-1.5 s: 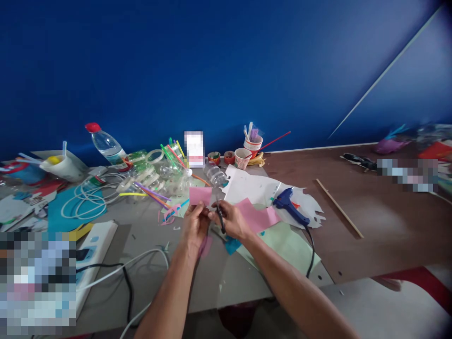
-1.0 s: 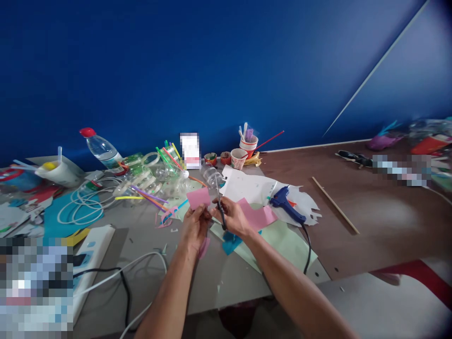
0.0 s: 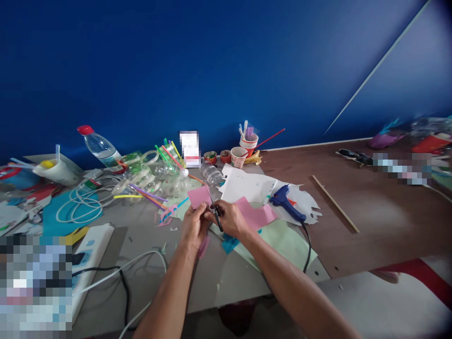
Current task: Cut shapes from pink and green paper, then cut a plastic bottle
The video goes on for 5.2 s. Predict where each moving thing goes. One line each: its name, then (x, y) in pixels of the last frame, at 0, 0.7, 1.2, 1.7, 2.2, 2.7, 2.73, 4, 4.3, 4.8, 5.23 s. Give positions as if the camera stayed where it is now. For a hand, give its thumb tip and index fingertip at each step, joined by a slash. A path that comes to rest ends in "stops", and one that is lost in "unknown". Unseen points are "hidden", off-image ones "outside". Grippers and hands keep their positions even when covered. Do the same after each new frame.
small pink paper piece: (199, 196) (199, 195) (199, 195) (193, 194) (187, 196) (188, 200) (188, 200) (190, 198) (193, 196) (199, 196) (198, 196)
black-handled scissors: (215, 211) (215, 209) (215, 210) (212, 213) (210, 218) (208, 224) (208, 224) (211, 221) (212, 218) (212, 214) (212, 212)
left hand: (208, 203)/(205, 203) (207, 202)/(203, 204) (205, 201)/(200, 206) (193, 199)/(189, 204) (185, 198)/(180, 203) (180, 197)/(179, 202) (179, 197)/(180, 202) (186, 197)/(182, 203) (193, 198)/(188, 203) (204, 201)/(200, 206) (208, 202)/(204, 201)
right hand: (205, 214)/(211, 212) (205, 213)/(211, 213) (204, 214)/(212, 214) (202, 219)/(212, 219) (202, 227)/(213, 227) (203, 234)/(214, 232) (203, 234)/(214, 233) (206, 231)/(214, 230) (206, 227)/(213, 226) (203, 222)/(211, 221) (201, 221)/(209, 220)

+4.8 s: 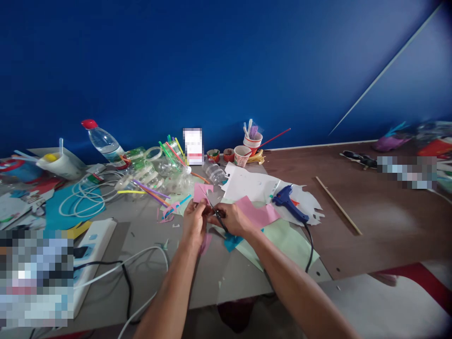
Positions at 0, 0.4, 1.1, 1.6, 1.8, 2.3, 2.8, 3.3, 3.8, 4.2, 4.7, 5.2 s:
small pink paper piece: (202, 193) (202, 193) (203, 193) (202, 191) (199, 192) (196, 192) (190, 195) (186, 200) (187, 201) stops
black-handled scissors: (215, 212) (215, 210) (215, 210) (215, 210) (214, 211) (213, 212) (212, 215) (212, 222) stops
left hand: (208, 198)/(203, 203) (212, 200)/(207, 199) (212, 200)/(209, 200) (202, 197)/(196, 203) (197, 196)/(190, 201) (194, 195)/(188, 201) (186, 195)/(183, 200) (178, 194)/(176, 201) (179, 194)/(177, 200) (178, 195)/(178, 201) (180, 194)/(180, 201) (182, 194)/(183, 201)
right hand: (206, 219)/(214, 219) (204, 218)/(212, 218) (205, 218)/(213, 221) (205, 217)/(211, 219) (204, 220)/(211, 220) (203, 220)/(210, 222) (204, 224)/(213, 225) (205, 231)/(217, 232) (205, 232)/(215, 232) (206, 231)/(216, 231) (207, 233)/(214, 232) (205, 232)/(212, 230)

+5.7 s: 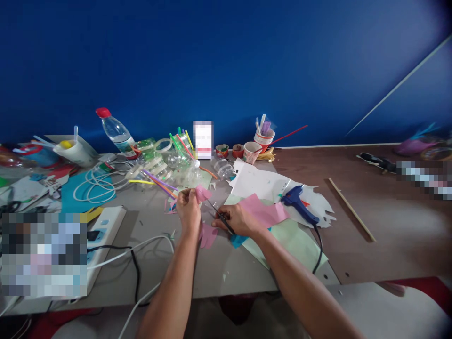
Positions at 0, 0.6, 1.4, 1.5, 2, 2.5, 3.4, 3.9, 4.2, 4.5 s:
small pink paper piece: (201, 194) (202, 194) (206, 193) (206, 193) (209, 195) stops
left hand: (194, 187)/(195, 194) (193, 187)/(192, 193) (201, 188)/(197, 186) (202, 189)/(198, 187) (206, 189)/(201, 190) (207, 191)/(201, 188) (202, 189)/(200, 191) stops

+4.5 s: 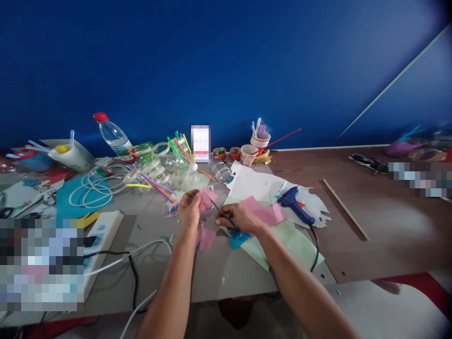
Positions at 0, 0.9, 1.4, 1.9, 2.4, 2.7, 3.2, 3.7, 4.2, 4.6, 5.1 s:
small pink paper piece: (206, 199) (213, 199) (217, 198) (219, 197) (219, 197) (219, 197) (221, 195) (210, 196) (203, 197) stops
black-handled scissors: (220, 212) (222, 211) (226, 210) (230, 208) (230, 208) (230, 207) (231, 208) (226, 205) (223, 207) stops
left hand: (201, 193)/(197, 192) (208, 193)/(205, 193) (214, 197)/(209, 201) (224, 204)/(222, 206) (224, 203)/(223, 206) (224, 203)/(224, 206) (221, 202)/(219, 206) (207, 195)/(202, 199) (200, 191)/(197, 196) stops
right hand: (214, 225)/(219, 222) (214, 221)/(218, 220) (215, 216)/(226, 217) (218, 211)/(222, 214) (218, 213)/(226, 214) (218, 212)/(225, 214) (218, 210)/(225, 213) (217, 213)/(222, 214) (214, 217)/(220, 217) stops

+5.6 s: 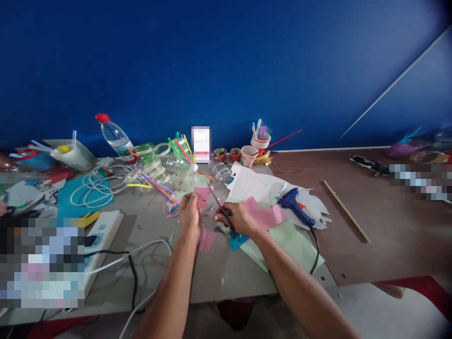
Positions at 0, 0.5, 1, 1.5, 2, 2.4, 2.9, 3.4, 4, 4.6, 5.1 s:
small pink paper piece: (201, 197) (199, 196) (202, 198) (203, 198) (211, 201) (213, 199) (221, 201) (222, 203) (220, 202) (216, 200) (215, 200)
black-handled scissors: (222, 209) (221, 209) (221, 211) (222, 210) (233, 201) (233, 197) (238, 192) (235, 195) (237, 195) (226, 209) (224, 211)
left hand: (198, 192)/(195, 196) (195, 191)/(192, 196) (199, 191)/(196, 196) (200, 191)/(197, 196) (210, 194)/(204, 197) (209, 195)/(204, 196) (218, 198)/(214, 199) (219, 199)/(217, 202) (219, 200)/(216, 202) (216, 196)/(212, 200) (215, 196)/(211, 201)
right hand: (212, 218)/(220, 219) (212, 217)/(219, 218) (212, 219)/(217, 219) (213, 217)/(217, 217) (221, 203)/(221, 201) (220, 209)/(222, 194) (224, 203)/(232, 187) (224, 206)/(229, 190) (226, 199)/(228, 193) (221, 213)/(219, 207) (220, 215)/(217, 210)

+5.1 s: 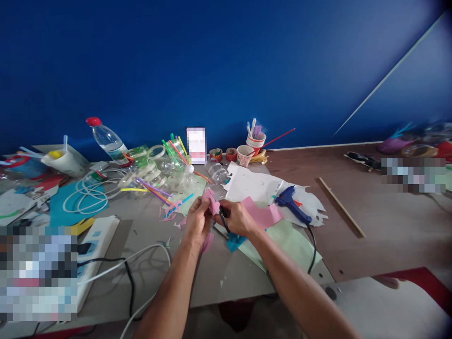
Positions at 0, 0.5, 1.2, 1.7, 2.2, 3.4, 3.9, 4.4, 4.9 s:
small pink paper piece: (211, 202) (215, 203) (215, 203) (217, 202) (216, 200) (208, 202) (206, 202) (205, 204) (201, 203)
black-handled scissors: (221, 213) (223, 214) (223, 214) (224, 214) (224, 212) (227, 204) (223, 210) (223, 210) (221, 213)

